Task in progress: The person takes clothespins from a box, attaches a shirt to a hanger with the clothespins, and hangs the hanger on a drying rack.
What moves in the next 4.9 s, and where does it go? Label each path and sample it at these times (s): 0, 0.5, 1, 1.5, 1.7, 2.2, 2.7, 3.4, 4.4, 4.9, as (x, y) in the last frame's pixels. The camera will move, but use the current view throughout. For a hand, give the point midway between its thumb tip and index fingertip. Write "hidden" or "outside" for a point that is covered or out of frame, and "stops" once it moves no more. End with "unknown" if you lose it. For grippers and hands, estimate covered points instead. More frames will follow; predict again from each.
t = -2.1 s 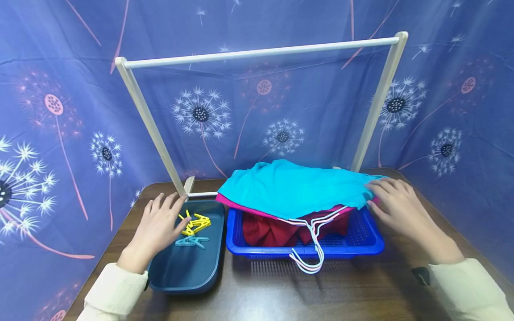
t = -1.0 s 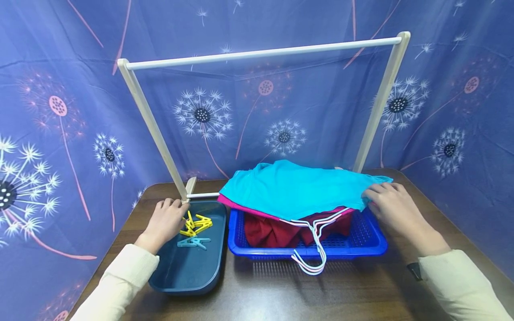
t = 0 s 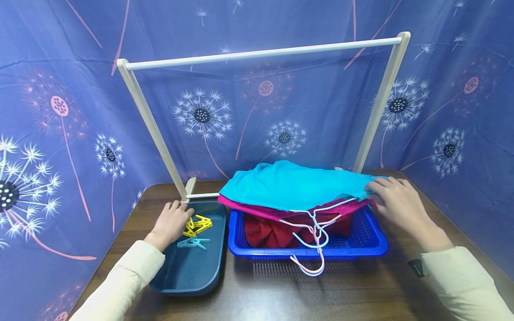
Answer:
light blue wire hanger: (313, 215) (313, 198) (311, 179) (309, 166) (309, 164) (309, 161) (308, 160) (308, 156) stops
yellow clothespin: (190, 223) (190, 223) (190, 223) (190, 223) (190, 223) (190, 223) (191, 226) (192, 224) (194, 200) (202, 187)
left hand: (189, 220) (191, 220) (192, 221) (189, 221) (189, 221) (188, 221) (188, 222) (191, 225) (195, 202) (204, 189)
right hand: (375, 196) (377, 187) (375, 180) (373, 178) stops

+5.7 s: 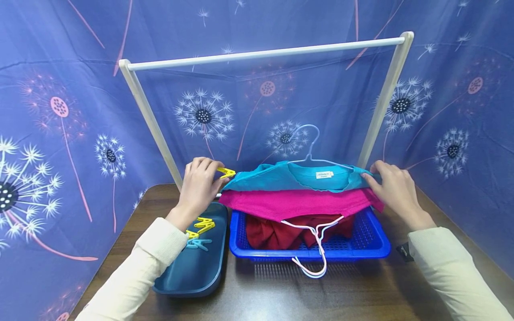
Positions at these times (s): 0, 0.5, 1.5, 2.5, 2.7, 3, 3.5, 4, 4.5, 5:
yellow clothespin: (226, 173) (241, 172) (247, 173) (248, 176) (248, 176) (247, 175) stops
left hand: (230, 174) (243, 172) (249, 170) (247, 173) (250, 173) (249, 173) (247, 175) (247, 173) (241, 173) (223, 182)

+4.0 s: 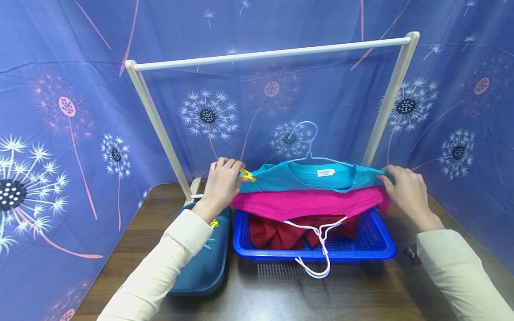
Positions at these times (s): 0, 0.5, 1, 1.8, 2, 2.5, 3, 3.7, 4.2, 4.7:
left hand: (250, 173) (244, 173) (227, 181) (203, 213) (203, 220) (210, 236) (213, 247) (215, 249) (216, 246) (218, 237)

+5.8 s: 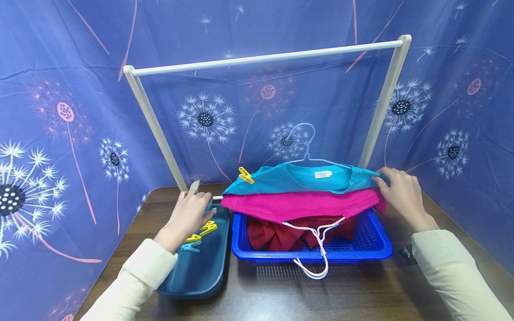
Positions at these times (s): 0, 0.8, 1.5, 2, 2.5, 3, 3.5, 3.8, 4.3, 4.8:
turquoise T-shirt: (298, 179) (299, 179) (299, 179) (300, 179) (308, 180) (329, 182) (285, 179) (291, 179) (295, 178) (298, 178)
light blue clothespin: (212, 210) (225, 193) (255, 190) (280, 188) (304, 182) (320, 177) (329, 172) (345, 169) (355, 164) (360, 163)
left hand: (215, 209) (231, 194) (263, 191) (288, 190) (312, 184) (332, 179) (343, 171) (356, 168) (367, 163) (368, 162)

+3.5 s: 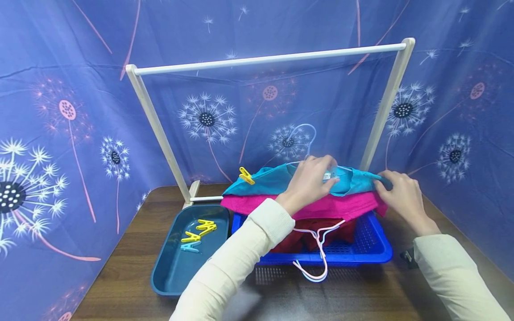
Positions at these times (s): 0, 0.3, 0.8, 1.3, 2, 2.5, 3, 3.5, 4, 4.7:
turquoise T-shirt: (286, 180) (292, 180) (296, 179) (299, 180) stops
light blue clothespin: (330, 174) (346, 171) (356, 166) (362, 165) (362, 166) (361, 166) (360, 165) (364, 168) stops
left hand: (344, 174) (357, 170) (369, 165) (369, 164) (368, 167) (366, 166) (366, 164) (371, 167) stops

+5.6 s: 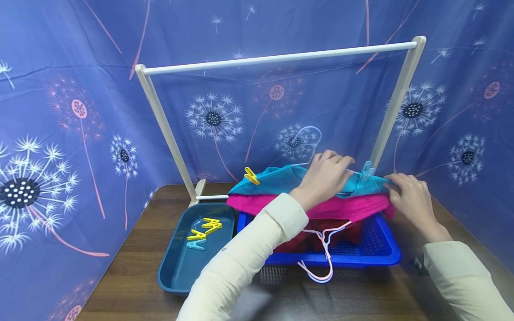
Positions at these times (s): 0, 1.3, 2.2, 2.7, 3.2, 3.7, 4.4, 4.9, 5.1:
turquoise T-shirt: (296, 180) (307, 181) (309, 181) (309, 181) (310, 180) (313, 172) (317, 156) (320, 148) (322, 145)
light blue wire hanger: (312, 157) (313, 155) (312, 156) (313, 155) (313, 153) (318, 142) (328, 117) (331, 102) (332, 95)
yellow clothespin: (251, 176) (251, 176) (251, 176) (252, 175) (253, 173) (255, 162) (260, 136) (261, 121) (261, 116)
light blue clothespin: (366, 171) (366, 171) (366, 171) (365, 169) (365, 168) (372, 159) (382, 140) (386, 127) (389, 120)
left hand: (360, 167) (283, 161) (249, 176) (246, 186) (246, 183) (247, 173) (251, 147) (251, 132) (252, 127)
right hand: (394, 183) (393, 182) (393, 182) (392, 182) (392, 181) (399, 172) (409, 155) (414, 143) (419, 135)

